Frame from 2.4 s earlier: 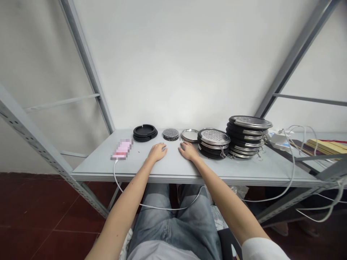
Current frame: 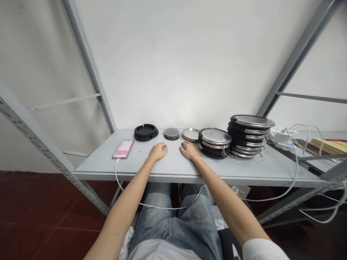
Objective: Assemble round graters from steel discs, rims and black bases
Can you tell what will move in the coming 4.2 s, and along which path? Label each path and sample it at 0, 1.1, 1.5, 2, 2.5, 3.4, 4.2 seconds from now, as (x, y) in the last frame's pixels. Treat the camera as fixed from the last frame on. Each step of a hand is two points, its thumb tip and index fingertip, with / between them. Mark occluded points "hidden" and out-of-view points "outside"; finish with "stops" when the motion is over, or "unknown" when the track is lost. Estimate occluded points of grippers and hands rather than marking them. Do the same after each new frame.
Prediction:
shallow round steel dish: (191, 134) (191, 134) (191, 134) (191, 134) (190, 133) (174, 141) (172, 147)
left hand: (167, 148)/(168, 146) (166, 148)/(168, 146) (166, 148)/(168, 146) (166, 148)/(167, 146) (166, 148)/(168, 146) (162, 141)/(162, 137) (165, 147)/(166, 143)
right hand: (180, 147)/(181, 145) (181, 147)/(181, 145) (181, 147)/(181, 145) (183, 140)/(183, 137) (189, 139)/(186, 139) (179, 145)/(174, 142) (179, 148)/(178, 145)

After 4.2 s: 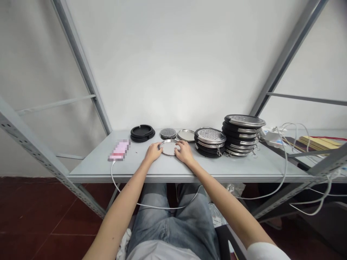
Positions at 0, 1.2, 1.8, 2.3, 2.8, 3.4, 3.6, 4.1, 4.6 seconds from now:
left hand: (162, 148)/(163, 144) (161, 148)/(163, 145) (161, 147)/(163, 146) (162, 147)/(163, 146) (162, 147)/(163, 145) (162, 148)/(163, 147) (162, 148)/(164, 146) (133, 142)/(126, 138) (131, 145)/(121, 141)

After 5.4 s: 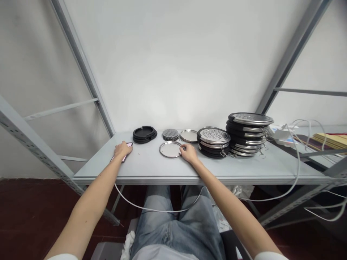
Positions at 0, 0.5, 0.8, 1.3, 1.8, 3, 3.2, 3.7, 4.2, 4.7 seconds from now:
perforated steel grater disc: (170, 133) (170, 133) (170, 133) (170, 133) (172, 132) (173, 132) (173, 132) (172, 120) (173, 145) (176, 147)
left hand: (133, 147)/(125, 145) (125, 142)/(126, 147) (132, 137)/(133, 139) (168, 136)/(169, 136) (168, 136)/(170, 137) (169, 136)/(170, 138) (169, 136)/(170, 137) (168, 124)/(170, 125) (164, 150)/(168, 150) (161, 155)/(161, 150)
right hand: (181, 148)/(180, 148) (181, 148)/(180, 148) (181, 148)/(180, 148) (181, 148)/(180, 147) (181, 147)/(180, 146) (182, 146)/(180, 146) (182, 146)/(180, 146) (182, 146)/(180, 145) (182, 141)/(180, 148) (183, 143)/(181, 146)

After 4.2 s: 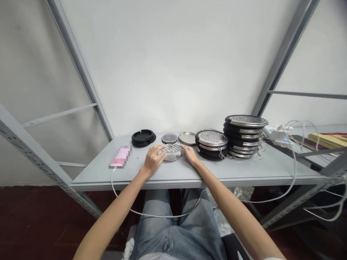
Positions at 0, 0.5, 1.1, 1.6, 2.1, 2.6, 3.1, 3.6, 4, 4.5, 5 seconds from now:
left hand: (163, 153)/(167, 153) (160, 159)/(161, 154) (166, 158)/(162, 148) (150, 166)/(149, 161) (148, 165)/(148, 162) (149, 168)/(149, 165) (151, 173)/(151, 169) (151, 154)/(152, 153) (153, 160)/(152, 156) (143, 171)/(144, 168) (147, 172)/(149, 169)
right hand: (181, 144)/(179, 151) (181, 146)/(180, 149) (181, 149)/(180, 148) (182, 151)/(182, 149) (183, 152)/(183, 151) (183, 152)/(183, 151) (183, 153)/(182, 152) (182, 153)/(180, 152) (182, 153)/(182, 150) (189, 153)/(188, 151) (194, 156)/(193, 154)

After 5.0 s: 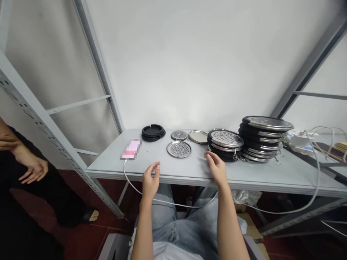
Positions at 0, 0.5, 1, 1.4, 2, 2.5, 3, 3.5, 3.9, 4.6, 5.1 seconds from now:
left hand: (158, 167)/(159, 164) (156, 171)/(157, 167) (171, 155)/(169, 149) (175, 159)/(173, 153) (174, 159)/(175, 157) (173, 159)/(173, 158) (173, 159)/(172, 154) (175, 161)/(172, 155) stops
right hand: (206, 156)/(204, 154) (232, 170)/(227, 166) (200, 150)/(197, 149) (188, 151)/(187, 148) (189, 151)/(188, 151) (189, 151)/(188, 150) (189, 153)/(188, 151) (189, 154)/(188, 153) (189, 151)/(189, 154) stops

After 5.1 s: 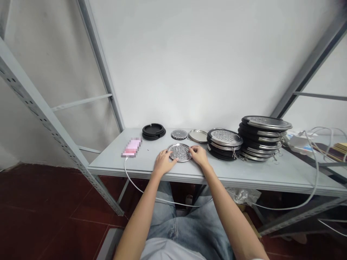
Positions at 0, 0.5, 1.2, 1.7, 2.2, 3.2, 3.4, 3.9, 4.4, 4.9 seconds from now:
left hand: (177, 159)/(173, 152) (179, 160)/(174, 153) (180, 162)/(175, 152) stops

